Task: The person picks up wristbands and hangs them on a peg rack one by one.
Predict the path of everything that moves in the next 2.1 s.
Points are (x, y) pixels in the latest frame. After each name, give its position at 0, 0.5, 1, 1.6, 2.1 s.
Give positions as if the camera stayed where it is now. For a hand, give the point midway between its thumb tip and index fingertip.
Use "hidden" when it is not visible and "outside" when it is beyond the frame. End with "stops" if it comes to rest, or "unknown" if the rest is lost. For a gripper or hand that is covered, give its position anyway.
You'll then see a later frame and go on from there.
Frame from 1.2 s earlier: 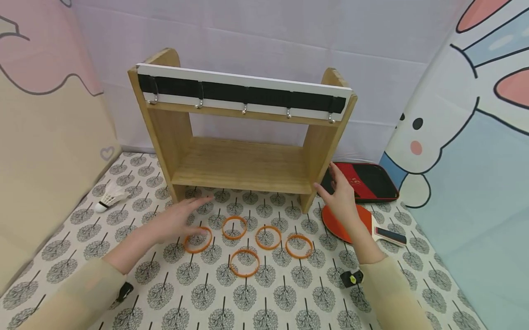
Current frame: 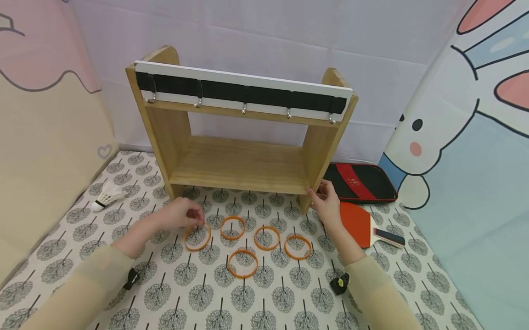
orange wristband: (197, 237) (204, 222) (201, 198) (175, 151) (154, 122)
left hand: (200, 225) (202, 210) (192, 186) (158, 142) (133, 104)

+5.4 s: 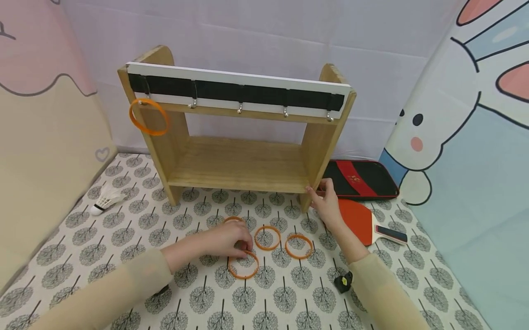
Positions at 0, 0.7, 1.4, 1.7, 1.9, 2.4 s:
orange wristband: (243, 264) (240, 260) (235, 228) (229, 209) (220, 188) (198, 142)
left hand: (248, 256) (246, 250) (235, 218) (226, 199) (212, 178) (182, 129)

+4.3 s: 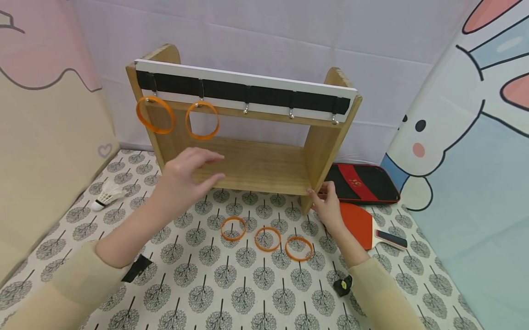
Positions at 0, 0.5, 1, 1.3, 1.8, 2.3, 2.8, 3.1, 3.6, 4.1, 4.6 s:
orange wristband: (233, 229) (233, 229) (233, 229) (233, 229) (233, 229) (233, 229) (240, 218) (244, 213) (245, 197) (248, 173) (247, 127)
left hand: (220, 168) (234, 212) (236, 220) (235, 220) (233, 221) (234, 220) (236, 208) (238, 204) (234, 187) (232, 161) (228, 124)

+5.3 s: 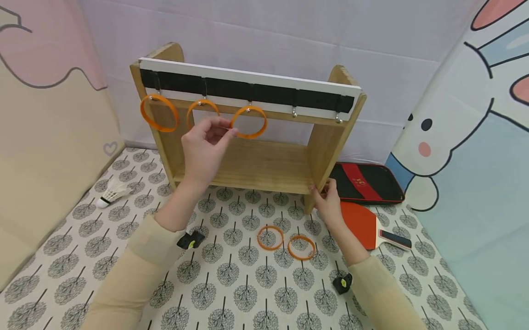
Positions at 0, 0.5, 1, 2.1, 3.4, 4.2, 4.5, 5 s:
orange wristband: (270, 237) (270, 237) (270, 237) (270, 238) (266, 231) (283, 197) (288, 169) (290, 127)
left hand: (232, 127) (239, 154) (261, 199) (265, 232) (264, 220) (271, 186) (272, 160) (271, 128)

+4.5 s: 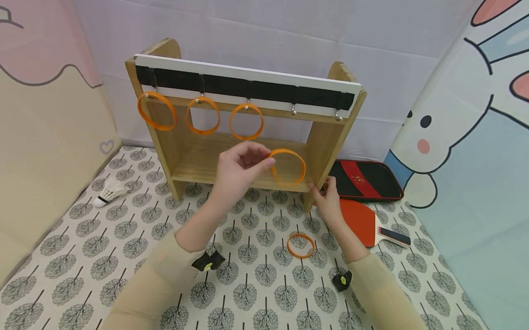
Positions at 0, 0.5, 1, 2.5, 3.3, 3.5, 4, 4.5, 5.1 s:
orange wristband: (287, 168) (290, 125) stops
orange wristband: (301, 246) (301, 246) (301, 246) (301, 246) (301, 246) (301, 246) (297, 247) (296, 243) (287, 231)
left hand: (271, 158) (271, 126) (273, 134) (290, 226) (289, 248) (287, 249) (283, 249) (287, 246) (286, 231)

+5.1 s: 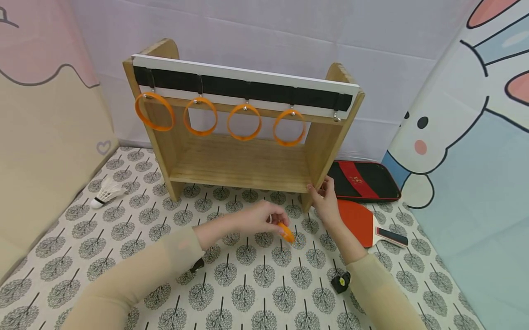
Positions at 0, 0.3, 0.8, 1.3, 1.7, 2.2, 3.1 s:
orange wristband: (285, 232) (285, 220) (297, 195) (312, 174) (325, 153) (335, 128) (330, 132)
left hand: (284, 232) (285, 217) (292, 187) (301, 168) (308, 154) (317, 137) (310, 164)

